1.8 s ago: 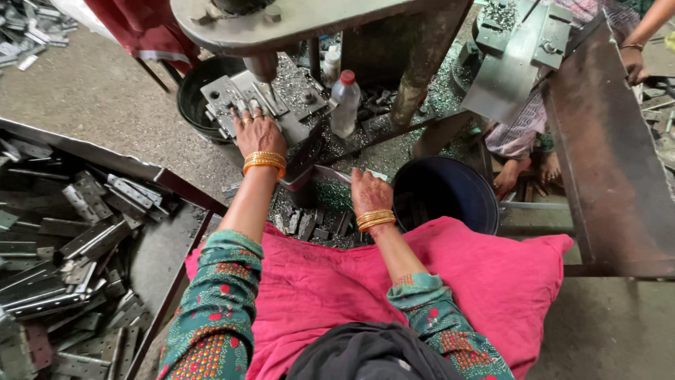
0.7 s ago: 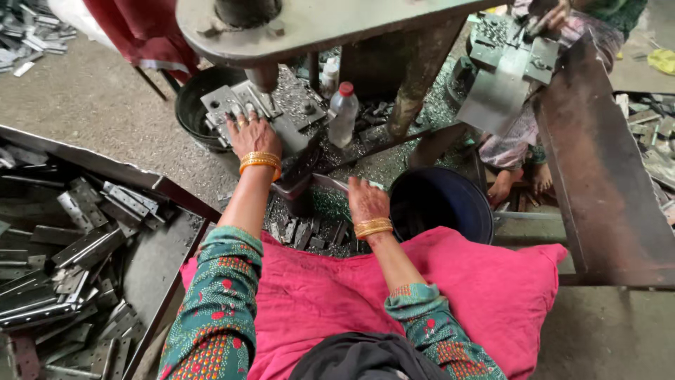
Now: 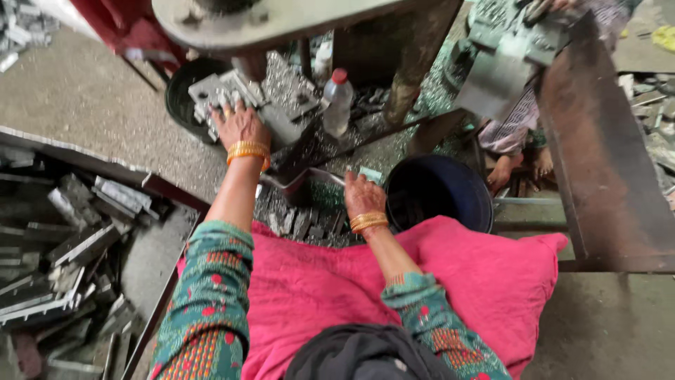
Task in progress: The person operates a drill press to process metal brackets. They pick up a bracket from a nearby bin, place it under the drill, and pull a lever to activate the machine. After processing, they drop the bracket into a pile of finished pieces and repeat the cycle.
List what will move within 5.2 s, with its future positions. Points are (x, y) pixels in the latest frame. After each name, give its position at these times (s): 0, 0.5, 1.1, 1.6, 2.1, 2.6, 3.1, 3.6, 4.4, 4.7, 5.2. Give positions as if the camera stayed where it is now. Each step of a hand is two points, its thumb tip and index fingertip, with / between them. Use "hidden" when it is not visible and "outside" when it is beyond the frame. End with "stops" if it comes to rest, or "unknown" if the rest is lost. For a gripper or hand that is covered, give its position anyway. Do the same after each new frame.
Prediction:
bent metal drill press lever: (325, 175) (324, 176) (324, 175) (327, 177) (325, 175) (326, 174) (328, 173) (331, 177) (332, 180) (333, 186) (330, 180)
steel hinge bracket: (238, 91) (244, 92) (247, 94) (252, 86) (269, 100) (283, 131) (276, 123) (266, 111) (267, 107) (267, 110) (253, 99)
left hand: (254, 122)/(250, 112) (254, 123)/(251, 115) (257, 125)/(256, 113) (261, 122)/(259, 107) (281, 121)/(280, 110) (284, 157)/(277, 144) (280, 134)/(270, 127) (282, 136)/(273, 129) (275, 136)/(272, 135) (274, 130)/(272, 125) (269, 128)/(261, 118)

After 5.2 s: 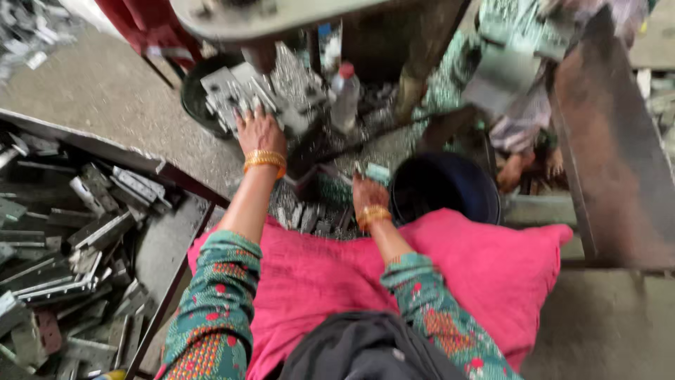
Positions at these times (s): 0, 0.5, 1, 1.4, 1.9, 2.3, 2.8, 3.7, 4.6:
steel hinge bracket: (258, 95) (262, 99) (254, 88) (254, 88) (247, 87) stops
steel hinge bracket: (137, 184) (137, 184) (137, 184) (137, 184) (137, 184) (137, 184) (130, 180) (154, 236) (149, 249)
left hand: (273, 123)/(265, 114) (274, 131)/(267, 122) (271, 120)/(267, 115) (276, 131)/(270, 119) (84, 213)/(74, 209) (165, 239)/(150, 234) (157, 181)/(148, 170) (175, 235)/(159, 228) (167, 249)/(148, 241)
right hand: (360, 186)/(358, 178) (362, 194)/(358, 175) (362, 190)/(359, 177) (358, 191)/(361, 184) (349, 187)/(352, 171) (349, 192)/(352, 170) (350, 196)/(347, 167) (349, 196)/(351, 170) (347, 191)/(352, 166)

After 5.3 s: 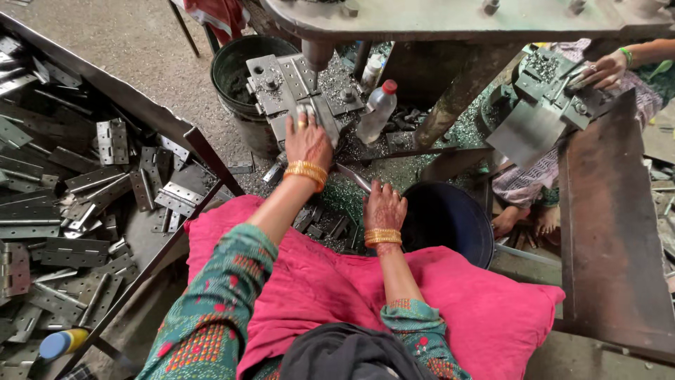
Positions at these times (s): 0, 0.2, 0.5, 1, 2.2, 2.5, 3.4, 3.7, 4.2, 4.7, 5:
steel hinge bracket: (298, 77) (298, 77) (298, 77) (287, 48) hidden hidden hidden hidden hidden hidden hidden
steel hinge bracket: (316, 118) (309, 104) (307, 99) (302, 84) (291, 78) (330, 128) (316, 110) (315, 107) (313, 98) (314, 103) (306, 95)
left hand: (320, 138)/(316, 134) (316, 114)/(306, 108) (319, 121)/(309, 113) (314, 105)/(308, 100) (300, 107)/(299, 97) (318, 134)/(318, 124) (315, 124)/(312, 98) (315, 117)/(308, 105) (312, 115)/(307, 112) (315, 121)/(308, 115) (312, 106)/(305, 97)
right hand: (366, 197)/(377, 183) (370, 196)/(376, 185) (373, 205)/(375, 196) (371, 201)/(373, 195) (373, 199)/(375, 190) (371, 186)/(376, 183) (379, 191)/(381, 179) (379, 191)/(381, 181) (371, 193)/(376, 188) (376, 203)/(378, 197) (374, 193)/(376, 186)

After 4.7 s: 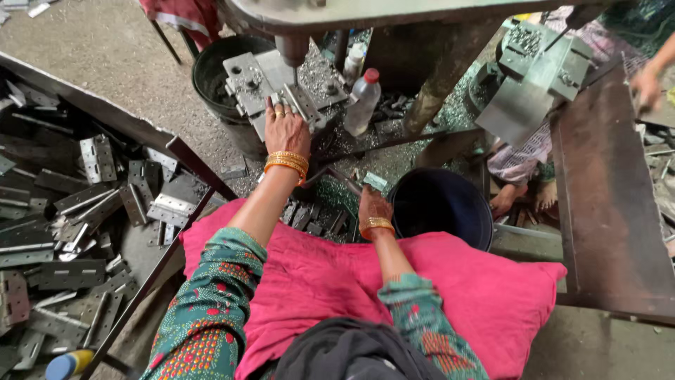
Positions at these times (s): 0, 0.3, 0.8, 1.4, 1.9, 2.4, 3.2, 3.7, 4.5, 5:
steel hinge bracket: (296, 104) (287, 97) (286, 96) (278, 85) (278, 88) (279, 90) (281, 83) (278, 82) (279, 78) (275, 77)
left hand: (299, 122)/(292, 117) (295, 107)/(287, 99) (291, 113)/(287, 108) (285, 99)/(282, 96) (285, 116)/(280, 115) (287, 116)/(285, 110) (284, 109)/(283, 100) (285, 109)/(285, 98) (284, 103)/(282, 94) (281, 102)/(278, 94)
right hand: (367, 198)/(369, 192) (365, 188)/(366, 181) (361, 195)/(364, 188) (364, 188)/(365, 182) (366, 190)/(368, 182) (366, 191)/(367, 185) (368, 188)/(370, 177) (369, 187)/(370, 177) (370, 189)/(371, 181) (368, 196)/(369, 188)

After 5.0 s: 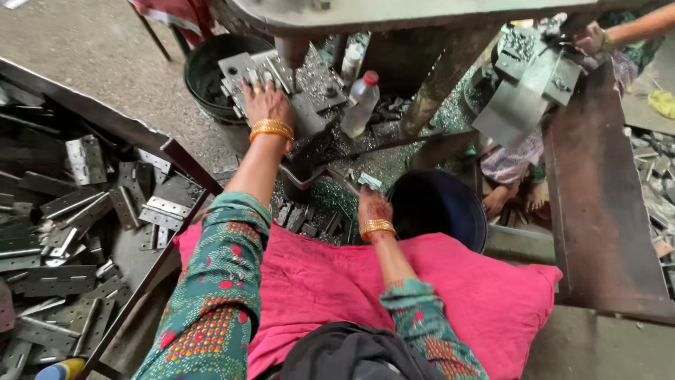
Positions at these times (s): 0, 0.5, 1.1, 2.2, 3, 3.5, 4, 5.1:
steel hinge bracket: (273, 75) (283, 97) (269, 72) hidden hidden hidden hidden hidden
dark steel hinge bracket: (124, 207) (124, 207) (124, 207) (115, 197) (125, 223) (158, 190) (304, 117) (297, 107)
left hand: (279, 100)/(277, 92) (289, 128)/(284, 118) (277, 115)/(272, 98) (177, 215)/(141, 193) (169, 211)/(159, 202) (176, 186)/(170, 187) (307, 127)/(304, 121) (301, 119)/(293, 112)
right hand: (366, 196)/(367, 188) (364, 183)/(366, 177) (363, 182)/(364, 176) (355, 190)/(361, 169) (357, 195)/(364, 173) (359, 191)/(368, 178) (362, 192)/(370, 178) (368, 202)/(369, 194)

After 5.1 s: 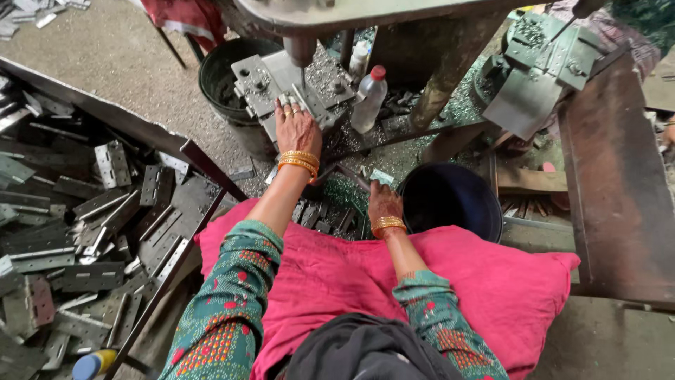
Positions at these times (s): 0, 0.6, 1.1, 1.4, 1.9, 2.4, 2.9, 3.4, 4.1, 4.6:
bent metal drill press lever: (349, 174) (346, 178) (345, 172) (345, 174) (346, 171) (343, 163) (344, 162) (343, 162) (344, 175) (344, 169)
dark steel hinge bracket: (302, 104) (300, 112) (291, 99) (283, 81) (278, 65) (310, 115) (295, 101) (306, 111) (300, 108) (296, 100)
left hand: (306, 116)/(298, 110) (305, 122)/(296, 111) (295, 122)/(292, 118) (292, 103)/(287, 95) (289, 95)/(285, 85) (307, 145)/(301, 127) (310, 109)/(303, 106) (311, 128)/(300, 121) (312, 118)/(291, 105) (302, 113)/(293, 107)
right hand: (376, 196)/(376, 188) (372, 194)/(373, 187) (373, 186)/(374, 181) (372, 187)/(373, 177) (373, 187)/(374, 178) (368, 180)/(369, 164) (363, 182)/(367, 162) (369, 180)/(370, 163) (362, 201)/(369, 181) (368, 189)/(369, 177)

